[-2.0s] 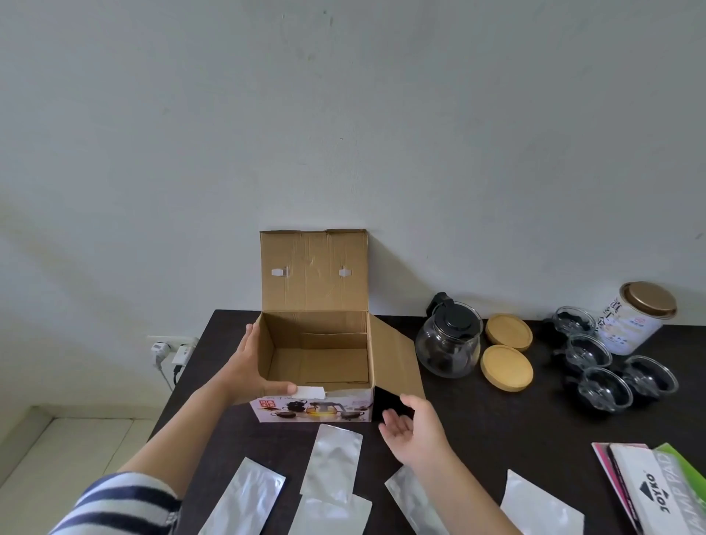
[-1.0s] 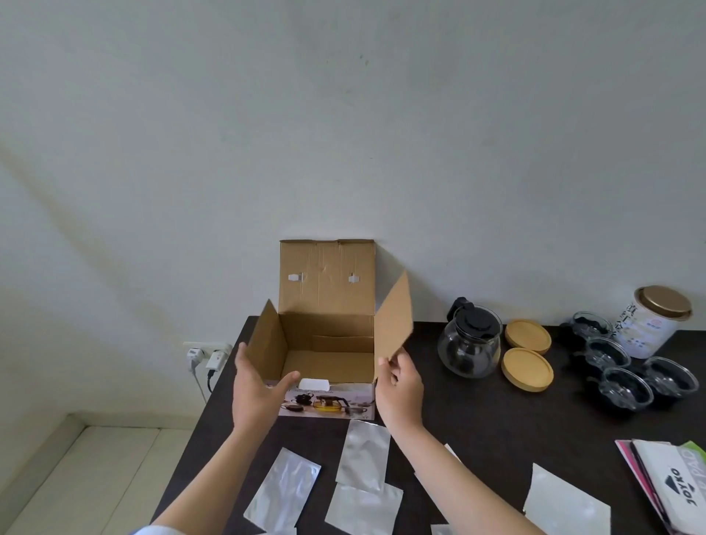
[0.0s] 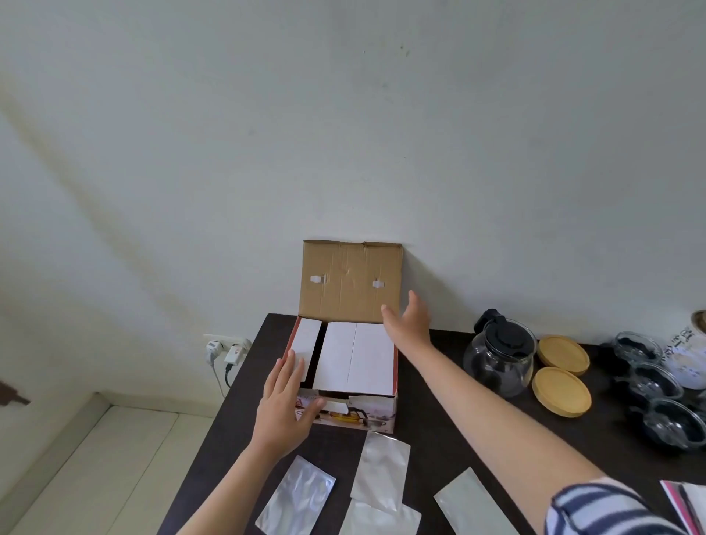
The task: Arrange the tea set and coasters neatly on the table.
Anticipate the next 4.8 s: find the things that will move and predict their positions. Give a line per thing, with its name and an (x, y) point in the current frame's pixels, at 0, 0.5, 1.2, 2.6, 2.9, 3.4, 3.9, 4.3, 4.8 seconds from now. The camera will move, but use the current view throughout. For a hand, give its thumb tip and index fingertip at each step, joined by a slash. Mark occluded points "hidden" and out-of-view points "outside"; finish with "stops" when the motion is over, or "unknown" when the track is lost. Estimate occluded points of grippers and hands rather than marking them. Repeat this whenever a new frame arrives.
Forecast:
red cardboard tea set box: (347, 366) (346, 368) (339, 369) (338, 368) (339, 367) (383, 335) (386, 328) stops
left hand: (325, 395)/(301, 353) (326, 396)/(283, 348) (294, 378)/(287, 364) (284, 379)/(289, 379) (284, 376)/(293, 375) (337, 338)/(345, 340) (343, 332)/(344, 336) (418, 394)/(387, 389) (495, 409)/(433, 393)
right hand: (384, 306)/(410, 290) (362, 334)/(398, 283) (379, 382)/(391, 346) (342, 396)/(356, 368) (344, 393)/(396, 351) (393, 355)/(434, 317) (403, 347)/(442, 310) (464, 406)/(476, 380) (524, 394)/(543, 366)

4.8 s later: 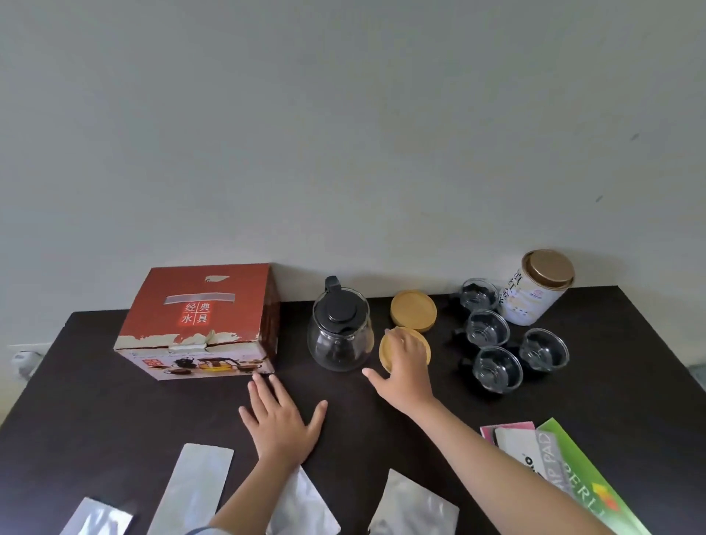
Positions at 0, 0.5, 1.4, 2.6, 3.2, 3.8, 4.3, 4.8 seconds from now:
glass teapot with black lid: (341, 328) (316, 328) stops
round wooden coaster: (405, 346) (405, 346) (374, 360) (424, 361) stops
round wooden coaster: (414, 309) (414, 309) (414, 309) (387, 309) (411, 306) (415, 312) stops
glass cup with black handle: (477, 297) (477, 297) (477, 297) (477, 297) (477, 297) (477, 297) (470, 293) (376, 303)
right hand: (363, 366)/(386, 330) (327, 367)/(350, 327) (356, 385)/(390, 333) (370, 330)/(400, 299) (397, 331)/(419, 283) (430, 294)/(446, 275) (455, 304)/(478, 285) (366, 317)/(379, 281)

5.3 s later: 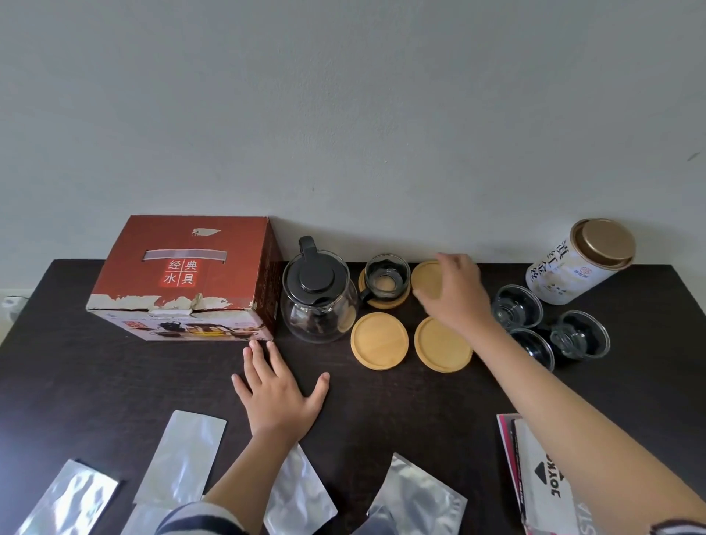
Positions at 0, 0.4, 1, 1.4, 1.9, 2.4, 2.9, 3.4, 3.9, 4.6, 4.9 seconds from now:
glass cup with black handle: (515, 309) (506, 309) (446, 272) stops
glass cup with black handle: (533, 350) (533, 350) (533, 350) (533, 350) (513, 357) (382, 342) stops
glass cup with black handle: (579, 336) (579, 336) (579, 336) (579, 336) (579, 336) (579, 336) (579, 336) (562, 328) (453, 334) (440, 338) (449, 341)
right hand: (415, 288)/(436, 252) (481, 299)/(522, 284) (424, 274)/(453, 250) (435, 279)/(474, 252) (497, 374)/(507, 319) (395, 360)/(373, 303) (432, 350)/(442, 288) (535, 330)/(573, 310) (433, 341)/(458, 300) (422, 348)/(444, 308) (445, 368)/(480, 306)

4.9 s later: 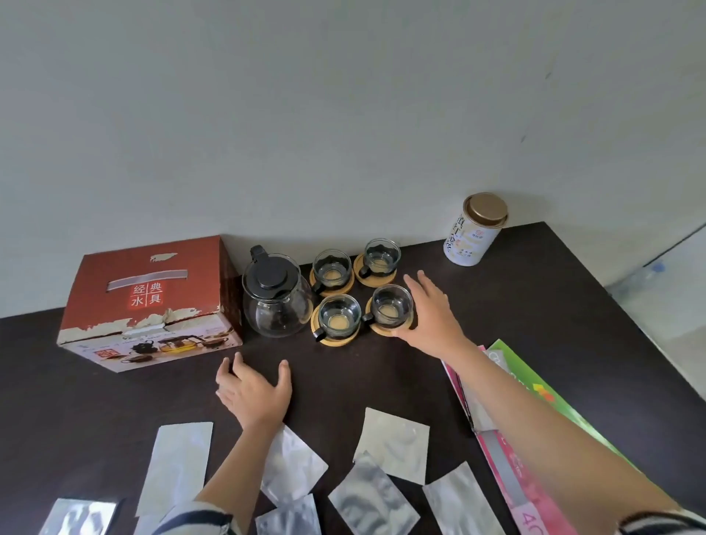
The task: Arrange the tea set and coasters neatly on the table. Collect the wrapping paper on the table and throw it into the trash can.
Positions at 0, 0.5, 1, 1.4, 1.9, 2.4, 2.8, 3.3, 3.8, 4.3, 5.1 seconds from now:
gold tea tin lid: (487, 208) (491, 207) (476, 212) (524, 261) (460, 295) stops
silver foil wrappers: (295, 468) (295, 468) (295, 468) (295, 468) (295, 468) (295, 468) (295, 468) (295, 468) outside (281, 530) (269, 523)
left hand: (284, 364)/(239, 358) (453, 276)/(419, 255) (491, 245)/(452, 223) (488, 245)/(455, 221) (471, 250)/(440, 223) (467, 254)/(432, 231) (471, 272)/(430, 252) (402, 387)/(379, 369) outside outside outside
right hand: (391, 328)/(408, 274) (490, 233)/(496, 216) (478, 218)/(489, 193) (521, 265)/(537, 248) (460, 305)/(469, 279) (463, 303)/(475, 277) (475, 299)/(496, 280) (438, 423)/(443, 386) (420, 527)/(442, 472) outside/(361, 490) outside/(345, 485)

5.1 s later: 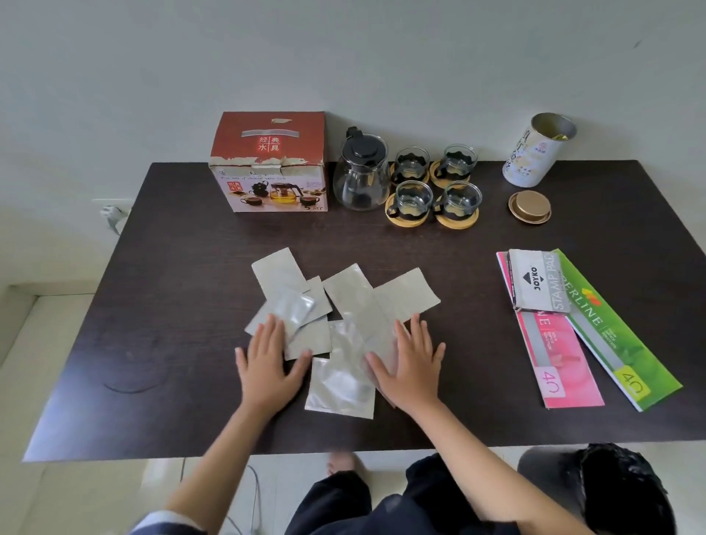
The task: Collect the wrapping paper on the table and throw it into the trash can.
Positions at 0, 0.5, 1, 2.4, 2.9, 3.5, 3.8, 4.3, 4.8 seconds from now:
silver foil wrappers: (336, 329) (333, 320) (339, 308) (341, 308) (347, 301) (344, 308) (339, 321) (341, 329) (357, 327)
left hand: (309, 349)/(280, 318) (328, 374)/(283, 313) (310, 297)/(272, 283) (333, 337)/(297, 302) (326, 294)/(307, 277) (352, 360)/(307, 307) (352, 359)/(308, 311) (358, 376)/(310, 312) (344, 335)/(333, 327)
right hand: (369, 350)/(398, 317) (351, 380)/(387, 323) (360, 313)/(410, 282) (354, 359)/(398, 308) (329, 354)/(375, 291) (338, 271)/(355, 242) (337, 303)/(351, 275) (330, 337)/(353, 310) (351, 336)/(362, 316)

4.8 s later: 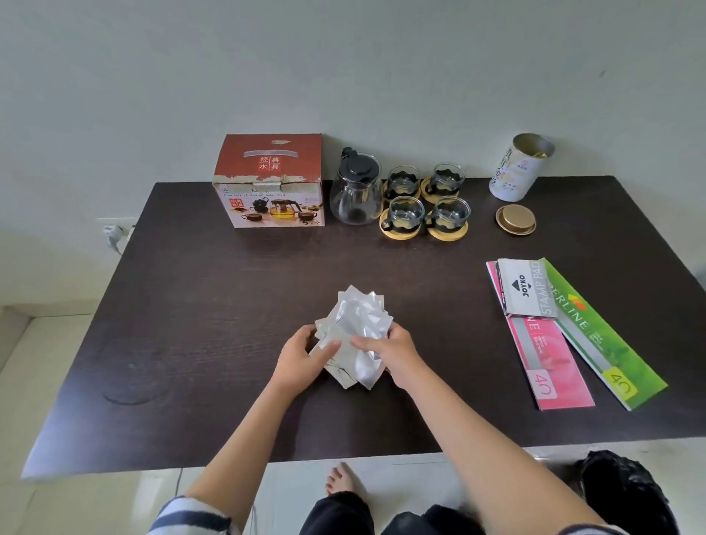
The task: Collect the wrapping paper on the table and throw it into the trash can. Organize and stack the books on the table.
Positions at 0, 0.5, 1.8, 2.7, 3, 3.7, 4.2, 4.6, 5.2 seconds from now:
silver foil wrappers: (355, 335) (541, 403) hidden hidden hidden hidden hidden hidden hidden
pink Paperline book: (538, 338) (538, 338) (538, 338) (538, 338) (538, 357) (510, 355) (552, 359) (550, 345) hidden
green Paperline book: (596, 332) (596, 332) (596, 332) (596, 332) (591, 341) (553, 344) (529, 347) (531, 340) (536, 336)
left hand: (343, 341)/(331, 335) (525, 408)/(516, 408) (640, 520)/(615, 487) (617, 365)/(602, 352) (539, 311)/(504, 302) (520, 296)/(491, 290) (517, 294)/(500, 293) (526, 317)/(488, 298) (550, 410)/(531, 372)
right hand: (349, 343)/(359, 324) (551, 397)/(557, 403) outside (693, 377)/(679, 369) (602, 318)/(603, 310) (559, 303)/(557, 294) (541, 287)/(539, 292) (542, 298)/(544, 280) (583, 407)/(569, 371)

